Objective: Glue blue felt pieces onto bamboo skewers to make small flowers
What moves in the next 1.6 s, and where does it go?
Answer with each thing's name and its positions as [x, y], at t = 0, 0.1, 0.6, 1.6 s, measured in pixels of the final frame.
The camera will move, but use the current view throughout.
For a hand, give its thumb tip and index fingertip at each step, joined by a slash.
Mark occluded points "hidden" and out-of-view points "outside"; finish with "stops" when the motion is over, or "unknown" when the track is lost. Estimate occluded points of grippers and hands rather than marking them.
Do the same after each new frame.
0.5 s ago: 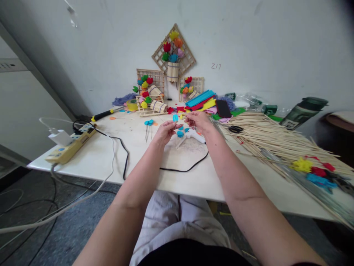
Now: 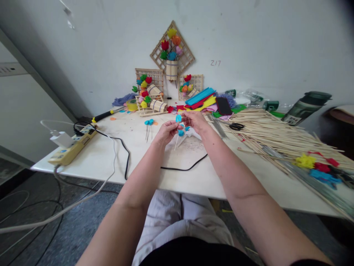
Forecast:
blue felt flower on a bamboo skewer: [178, 119] [178, 119] [178, 119] [168, 114]
left hand: [180, 123]/[178, 124] [180, 123]/[178, 125] [180, 123]/[178, 125] [171, 118]/[169, 119]
right hand: [182, 111]/[181, 115] [182, 111]/[181, 115] [180, 116]/[183, 116] [173, 128]/[177, 131]

